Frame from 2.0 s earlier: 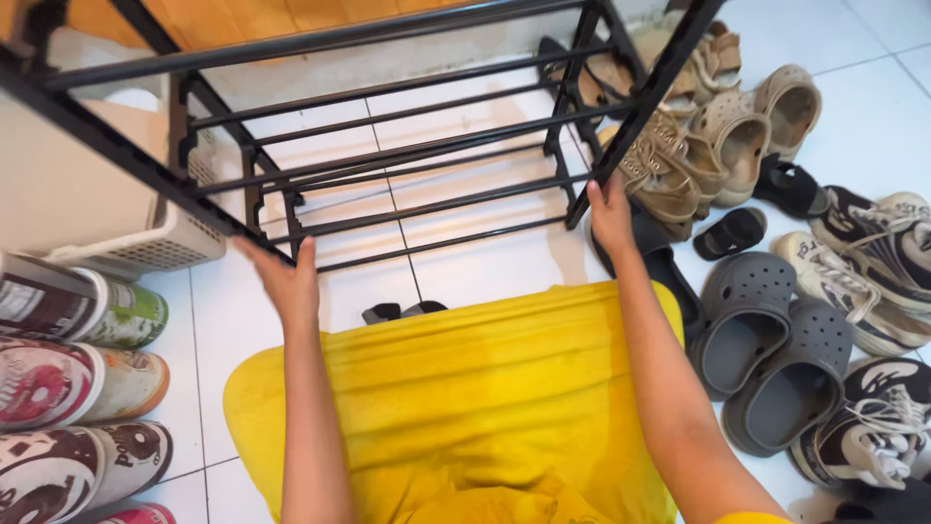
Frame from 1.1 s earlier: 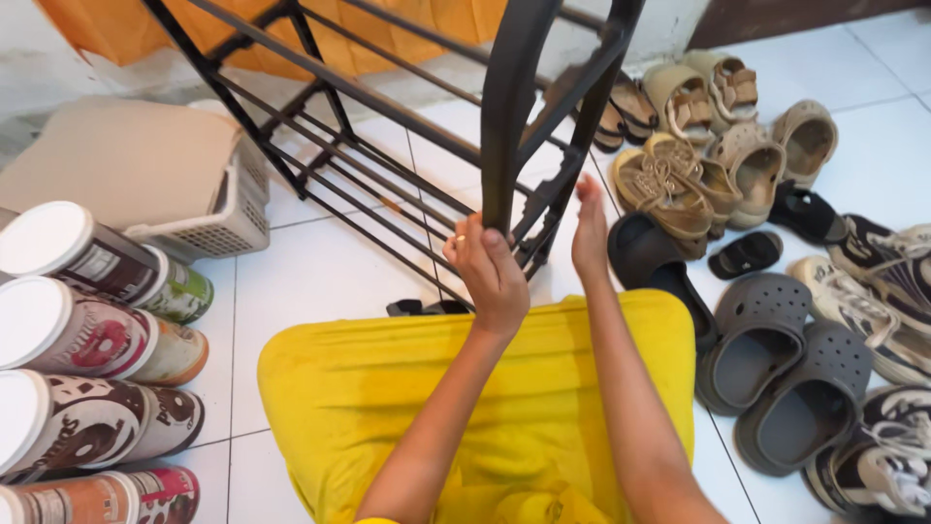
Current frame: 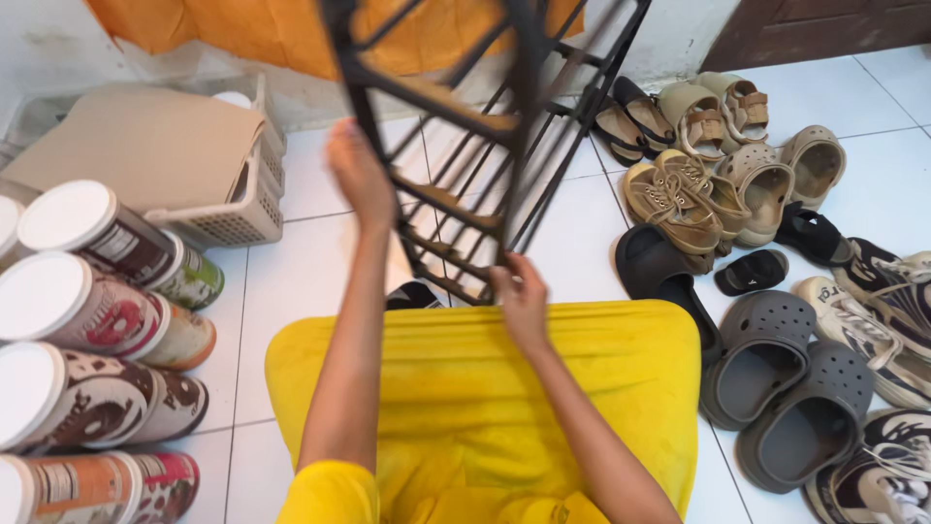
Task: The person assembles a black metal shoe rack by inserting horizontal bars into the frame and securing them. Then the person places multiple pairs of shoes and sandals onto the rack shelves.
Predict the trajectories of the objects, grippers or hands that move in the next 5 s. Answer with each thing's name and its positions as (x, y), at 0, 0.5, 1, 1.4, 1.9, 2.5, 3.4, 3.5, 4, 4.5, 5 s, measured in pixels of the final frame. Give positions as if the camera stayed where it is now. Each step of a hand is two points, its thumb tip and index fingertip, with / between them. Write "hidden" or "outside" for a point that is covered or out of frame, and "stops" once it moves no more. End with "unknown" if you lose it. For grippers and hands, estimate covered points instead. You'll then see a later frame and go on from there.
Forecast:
black metal shoe rack: (487, 131) (434, 124) (427, 123) (427, 135) (431, 148) (441, 145) (459, 152) (466, 155) (465, 161) (463, 156) (464, 153)
black metal bar: (445, 157) (445, 157) (445, 157) (439, 190) (438, 227) stops
left hand: (347, 124)/(359, 128) (331, 168)/(286, 146) (306, 174)/(277, 157) (279, 169)/(252, 148) (273, 179)/(245, 163) (278, 175)/(253, 158) (207, 179)/(261, 167) (193, 170)/(255, 168) (226, 143)/(268, 166) (226, 143)/(253, 167) (228, 145)/(254, 163)
right hand: (498, 270)/(500, 259) (446, 231)/(452, 205) (541, 148)/(530, 154) (518, 173)/(514, 170) (581, 158)/(576, 165) (619, 123)/(627, 116) (522, 170)/(529, 159) (389, 185)/(388, 160) (299, 192)/(320, 191) (295, 187)/(316, 185) (294, 186)/(317, 186)

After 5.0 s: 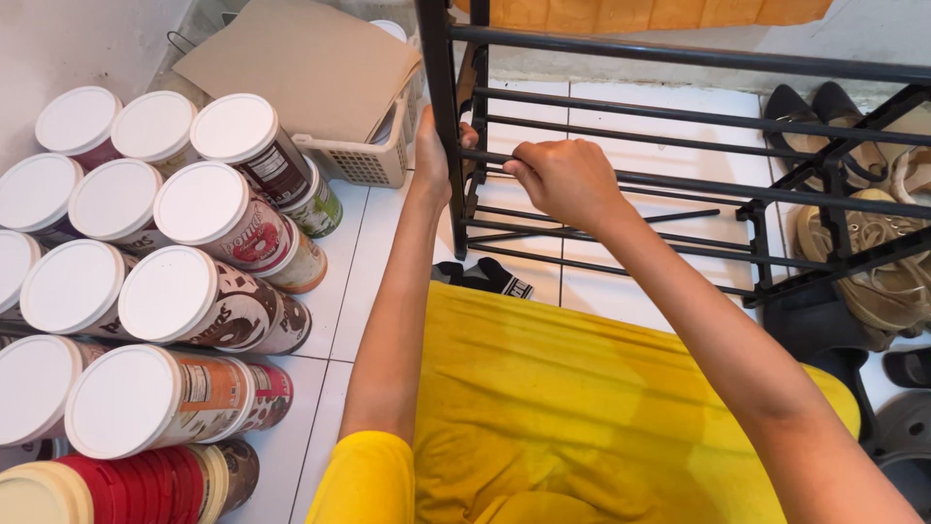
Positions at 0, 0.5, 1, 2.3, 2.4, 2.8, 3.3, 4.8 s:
black metal shoe rack: (655, 160) (653, 165) (661, 171) (657, 172) (663, 172) (623, 168) (617, 177) (627, 175)
left hand: (434, 99)/(453, 123) (437, 109)/(459, 128) (442, 111)/(460, 133) (431, 120)/(461, 136) (420, 114)/(453, 123) (408, 108)/(442, 99) (400, 192)/(412, 175) (467, 201)/(451, 177)
right hand: (505, 167)/(523, 170) (500, 168)/(525, 174) (503, 172)/(528, 181) (492, 175)/(519, 175) (488, 180)/(520, 179) (848, 248)/(854, 239) (766, 310)/(769, 303) (484, 224)/(480, 215)

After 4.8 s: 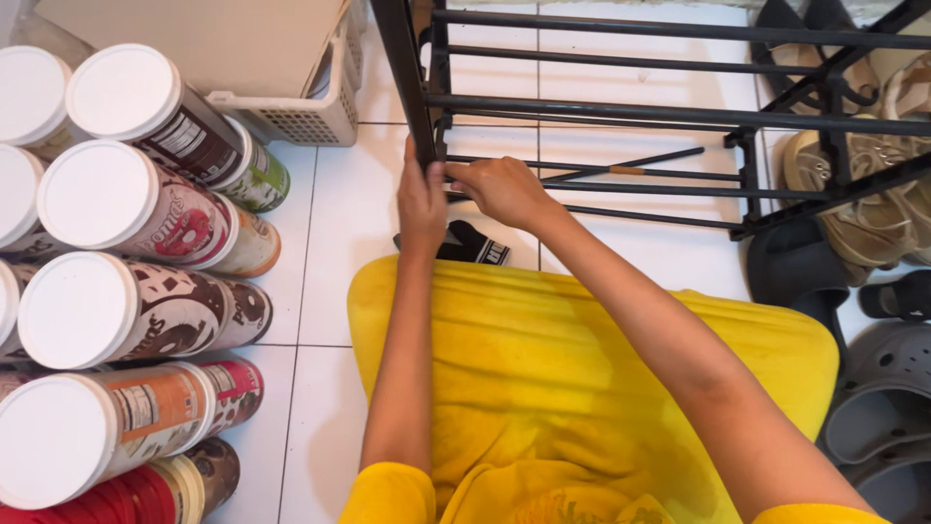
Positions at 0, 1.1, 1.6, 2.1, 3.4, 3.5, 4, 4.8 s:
black metal shoe rack: (618, 114) (639, 115) (637, 112) (630, 113) (615, 121) (621, 122) (616, 113) (624, 134)
left hand: (435, 162)/(414, 132) (442, 155)/(440, 148) (448, 160)/(446, 147) (407, 141)/(446, 147) (402, 136)/(426, 147) (390, 146)/(427, 158) (389, 139)/(420, 137) (451, 198)/(435, 187)
right hand: (458, 186)/(452, 175) (453, 178)/(446, 160) (465, 178)/(456, 162) (460, 178)/(472, 169) (445, 174)/(473, 175) (472, 170)/(486, 156) (610, 234)/(611, 232) (458, 203)/(455, 188)

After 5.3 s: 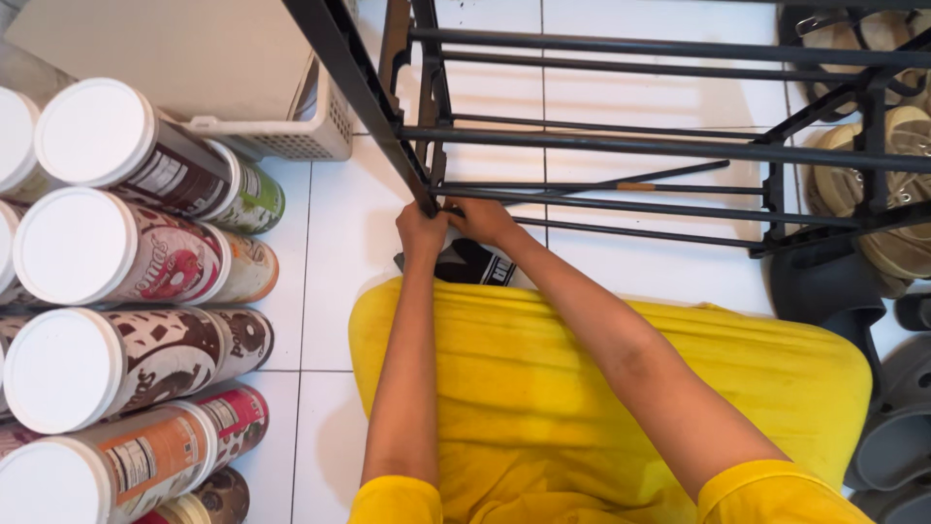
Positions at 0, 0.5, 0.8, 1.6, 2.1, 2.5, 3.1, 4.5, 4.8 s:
left hand: (442, 212)/(435, 208) (442, 209)/(434, 206) (435, 207)/(429, 206) (441, 202)/(438, 204) (439, 205)/(436, 208) (437, 207)/(435, 210) (438, 206)/(436, 208) (434, 197)/(430, 205) (441, 193)/(436, 206)
right hand: (446, 219)/(447, 210) (448, 216)/(445, 210) (451, 227)/(446, 218) (451, 223)/(457, 221) (452, 223)/(453, 221) (450, 219)/(452, 217) (452, 218)/(456, 217) (460, 215)/(463, 205) (726, 274)/(747, 271)

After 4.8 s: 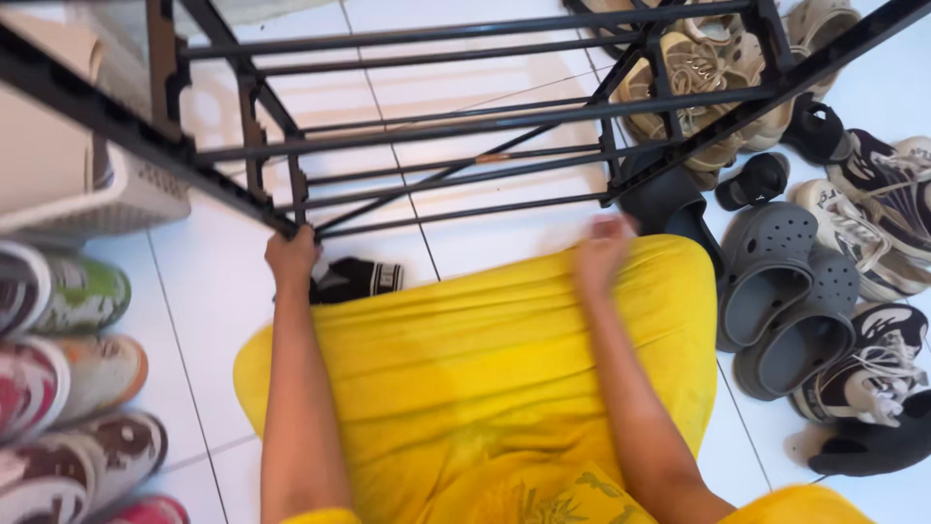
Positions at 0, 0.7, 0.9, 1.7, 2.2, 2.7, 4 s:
black metal shoe rack: (458, 124) (446, 109) (438, 119) (441, 130) (434, 134) (425, 136) (432, 129)
left hand: (310, 225)/(311, 238) (298, 274)/(304, 281) (248, 245)/(250, 241) (308, 220)/(300, 219) (288, 209)/(295, 216) (281, 205)/(288, 209) (269, 209)/(279, 209)
right hand: (589, 220)/(607, 212) (558, 187)/(561, 182) (438, 207)/(432, 200) (298, 214)/(298, 213) (296, 207)/(293, 209) (304, 213)/(297, 212) (638, 160)/(635, 144)

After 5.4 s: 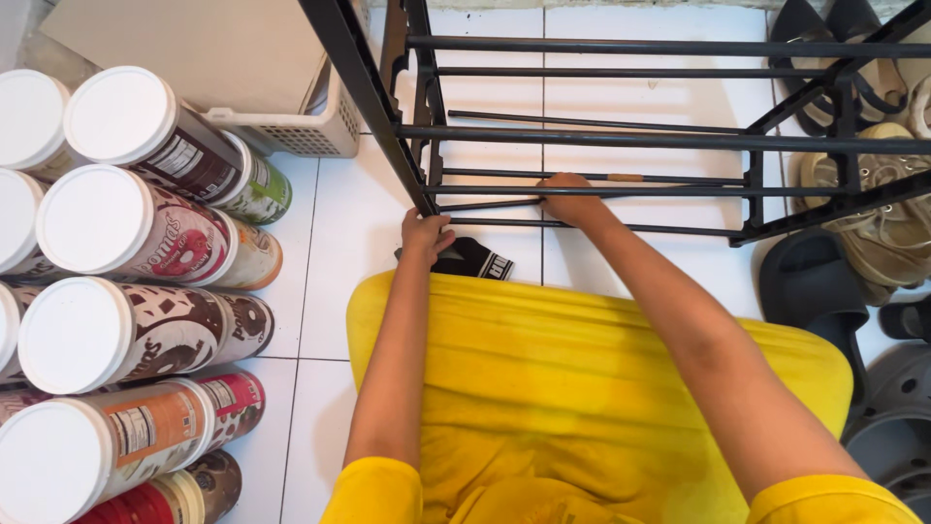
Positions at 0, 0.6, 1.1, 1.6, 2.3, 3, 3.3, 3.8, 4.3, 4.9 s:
black metal shoe rack: (611, 134) (634, 121) (646, 127) (646, 127) (646, 127) (621, 115) (624, 112) (630, 109) (611, 84) (605, 110)
black metal bar: (575, 198) (590, 220) (606, 420) (643, 196) (637, 147) (638, 137) (632, 130) (608, 140) (626, 118) (614, 124)
left hand: (446, 218)/(430, 208) (435, 216)/(416, 198) (413, 214)/(397, 207) (433, 214)/(460, 201) (385, 163)/(391, 153) (429, 112)/(431, 106) (425, 118)/(428, 110) (352, 176)/(361, 194) (788, 138)/(774, 142) (808, 130)/(796, 134)
right hand: (544, 203)/(547, 198) (592, 224)/(578, 211) (585, 402)/(563, 404) (652, 197)/(634, 185) (524, 150)/(516, 141) (484, 126)/(487, 123) (480, 124)/(475, 121) (690, 201)/(713, 168) (855, 133)/(834, 140) (830, 131)/(815, 138)

